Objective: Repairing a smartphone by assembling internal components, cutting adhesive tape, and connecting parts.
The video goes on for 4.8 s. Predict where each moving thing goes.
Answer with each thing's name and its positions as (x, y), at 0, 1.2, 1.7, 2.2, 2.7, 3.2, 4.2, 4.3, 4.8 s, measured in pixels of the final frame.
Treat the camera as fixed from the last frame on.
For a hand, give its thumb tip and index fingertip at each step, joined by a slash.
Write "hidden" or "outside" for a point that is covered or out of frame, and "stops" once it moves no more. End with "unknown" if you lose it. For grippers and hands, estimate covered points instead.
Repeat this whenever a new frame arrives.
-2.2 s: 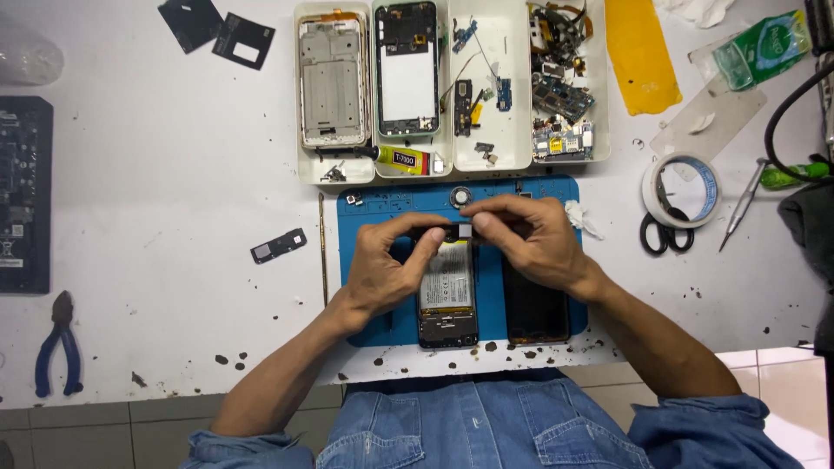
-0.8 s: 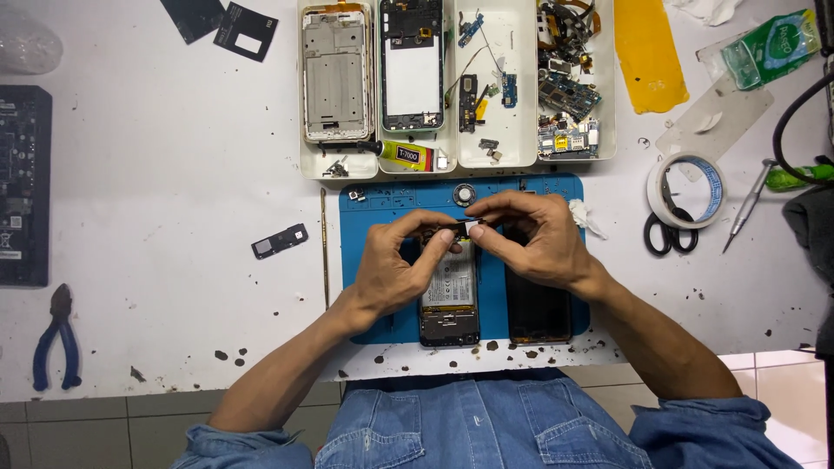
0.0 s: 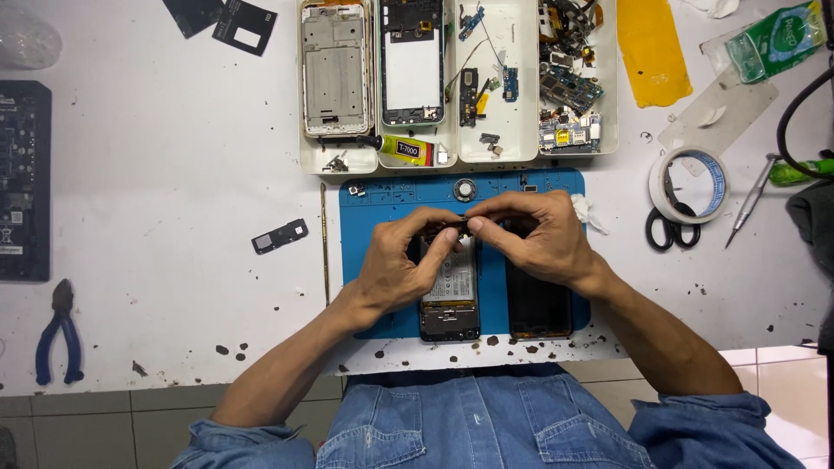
small black speaker and circuit module: (450, 228) (408, 193) (388, 180) (373, 181) (366, 170) (406, 200) (429, 216) stops
black ESD tweezers: hidden (382, 283) (382, 283) (381, 257) (391, 313) (549, 175) (517, 204) (510, 209) (496, 216)
small white adhesive film: hidden hidden (392, 176) (382, 173) (371, 170) hidden hidden hidden (441, 212)
left hand: (453, 228)/(467, 221) (413, 195)/(422, 194) (394, 182)/(402, 174) (393, 174)/(392, 173) (366, 170)/(378, 161) (428, 197)/(434, 198) (436, 205)/(445, 213) (436, 208)/(443, 215) (433, 212)/(450, 201)
right hand: (474, 221)/(467, 210) (482, 208)/(478, 189) (401, 291)/(394, 283) (387, 297)/(378, 273) (453, 305)/(431, 258) (501, 207)/(505, 191) (485, 227)/(490, 219) (482, 234)/(485, 226) (472, 234)/(471, 230)

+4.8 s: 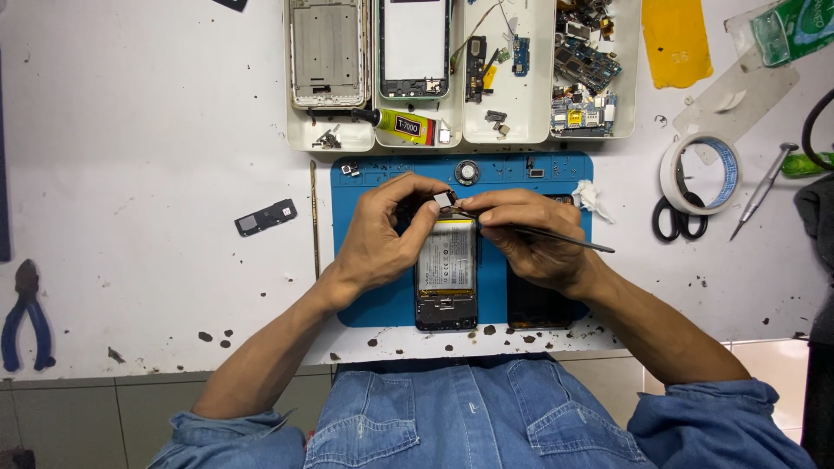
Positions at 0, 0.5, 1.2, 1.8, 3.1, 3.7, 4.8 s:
black ESD tweezers: (538, 231) (533, 245) (552, 234) (563, 211) (517, 220) (505, 218) (524, 204)
small white adhesive film: (443, 199) (449, 199) (447, 205) (446, 211) (456, 198) (457, 200) (459, 206)
left hand: (435, 198)/(454, 187) (443, 211)/(451, 186) (442, 204)/(447, 198) (437, 205)/(448, 200) (443, 208)/(450, 185) stops
right hand: (478, 225)/(476, 221) (479, 226)/(474, 219) (493, 225)/(498, 218) (508, 199)/(511, 191) (476, 215)/(483, 204) (475, 210)/(481, 201) (482, 204)/(486, 196)

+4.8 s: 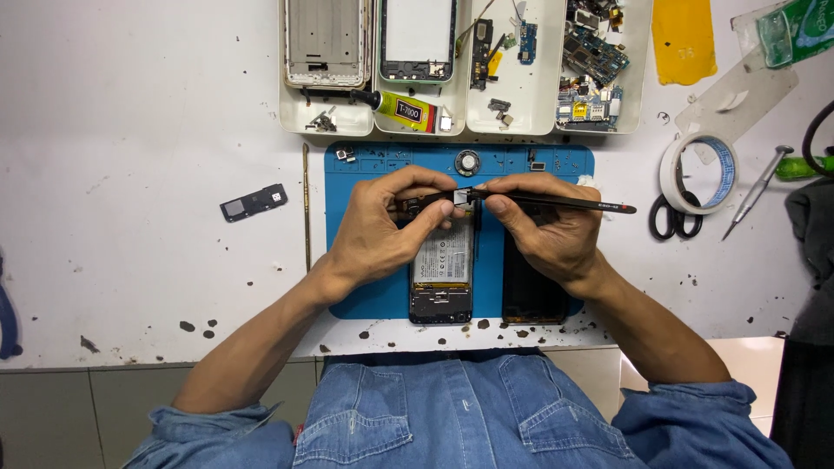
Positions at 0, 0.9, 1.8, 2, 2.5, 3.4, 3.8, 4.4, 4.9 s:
small black speaker and circuit module: (433, 201) (433, 201) (434, 201) (433, 201) (433, 201) (436, 201) (437, 201) (432, 195) (419, 191)
black ESD tweezers: (553, 201) (553, 210) (557, 207) (557, 207) (559, 203) (563, 200) (568, 197) (701, 197) (704, 202)
small white adhesive film: (461, 198) (462, 200) (462, 200) (462, 200) (462, 203) (464, 205) (465, 207) (559, 192) (613, 186)
left hand: (449, 204)/(459, 183) (447, 206)/(457, 185) (449, 208)/(458, 187) (448, 206)/(457, 185) (449, 207)/(458, 188) (450, 208)/(458, 188) (449, 206)/(457, 187) (450, 204)/(454, 175) (431, 207)/(435, 171)
right hand: (486, 196)/(489, 188) (484, 198)/(487, 196) (489, 201)/(492, 199) (488, 203)/(492, 199) (489, 202)/(494, 198) (492, 204)/(497, 202) (495, 205)/(500, 204) (597, 196)/(602, 193) (641, 178)/(645, 188)

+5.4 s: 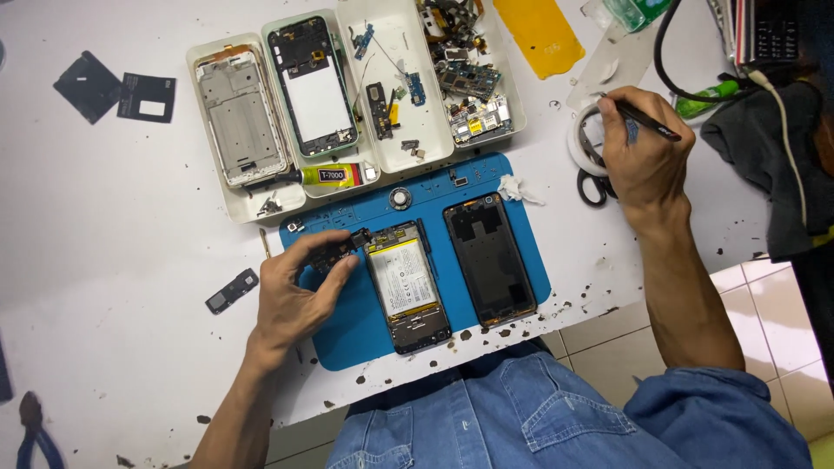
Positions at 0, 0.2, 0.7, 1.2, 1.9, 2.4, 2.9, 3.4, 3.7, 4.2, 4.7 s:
small black speaker and circuit module: (336, 250) (336, 250) (338, 251) (335, 251) (337, 250) (350, 256) (364, 255) (378, 236) (380, 236) (389, 221) (386, 231)
black ESD tweezers: (641, 117) (645, 117) (668, 111) (536, 158) (526, 200) stops
small white adhesive film: (596, 95) (603, 80) hidden hidden hidden hidden hidden hidden hidden hidden hidden
left hand: (355, 262)/(348, 235) (354, 262)/(346, 235) (357, 264)/(350, 237) (351, 259)/(345, 234) (352, 258)/(342, 232) (364, 266)/(354, 239) (357, 259)/(369, 249) (336, 232)/(339, 218) (348, 246)/(350, 235) (351, 248)/(360, 229) (351, 250)/(358, 235)
right hand: (605, 96)/(616, 97) (614, 98)/(621, 87) (638, 98)/(634, 90) (519, 186)/(528, 159) (527, 218)/(529, 193) (455, 249)/(447, 228) (385, 253)/(368, 250) (405, 230)/(397, 217) (405, 233)/(399, 218) (411, 217)/(406, 201) (406, 227)/(402, 211)

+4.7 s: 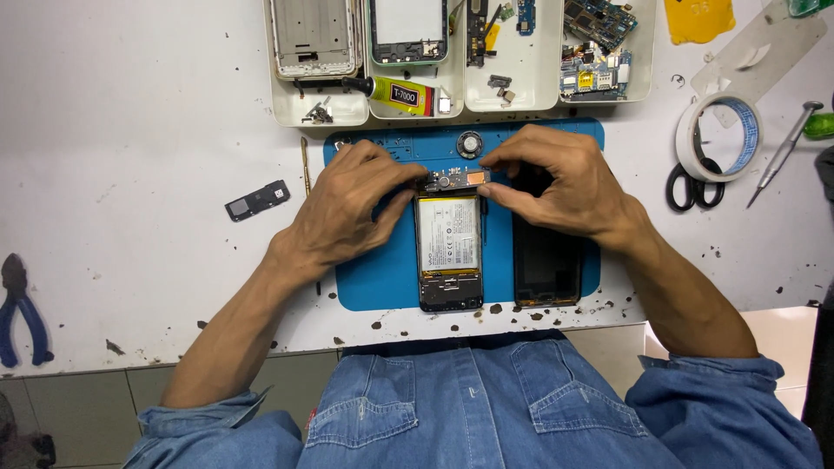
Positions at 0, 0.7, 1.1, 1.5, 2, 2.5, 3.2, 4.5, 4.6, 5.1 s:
small black speaker and circuit module: (456, 180) (444, 187) (444, 186) (446, 185) (445, 185) (446, 185) (448, 185) (456, 195) (456, 195) (449, 221)
open smartphone with exposed battery: (450, 244) (450, 244) (450, 244) (450, 244) (450, 244) (450, 244) (450, 244) (451, 248) (452, 249) (447, 264)
short thin black stick: (483, 220) (483, 220) (483, 220) hidden hidden hidden hidden (496, 200) stops
left hand: (407, 190)/(421, 175) (401, 199)/(414, 198) (402, 197)/(416, 196) (404, 199)/(428, 195) (409, 207)/(431, 195) (410, 206)/(435, 193) (417, 208)/(431, 199) (438, 240)/(426, 170) (439, 243)/(429, 172) (427, 219)/(445, 211)
right hand: (482, 181)/(483, 162) (474, 188)/(469, 172) (476, 181)/(470, 174) (471, 182)/(465, 180) (461, 200)/(462, 192) (462, 201)/(458, 193) (455, 212)/(459, 198) (466, 237)/(478, 179) (468, 242)/(484, 182) (471, 231)/(462, 197)

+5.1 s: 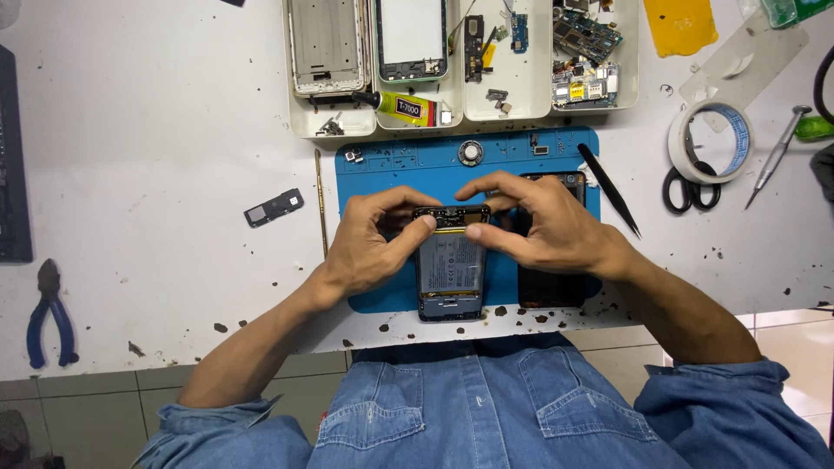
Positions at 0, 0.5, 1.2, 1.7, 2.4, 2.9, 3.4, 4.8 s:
open smartphone with exposed battery: (451, 263) (453, 268) (460, 278) (468, 275) (468, 262) (469, 270) (464, 273) (457, 268)
left hand: (430, 216)/(447, 209) (437, 235)/(454, 223) (448, 263)/(460, 255) (456, 285)/(462, 271) (447, 260)/(460, 258) (453, 271)/(464, 264) (429, 275)/(454, 263) (449, 252)/(457, 242)
right hand: (472, 228)/(463, 196) (472, 228)/(462, 223) (463, 266)/(463, 257) (473, 270)/(461, 267) (480, 260)/(463, 253) (484, 266)/(465, 258) (481, 269)/(464, 262) (481, 247)/(461, 249)

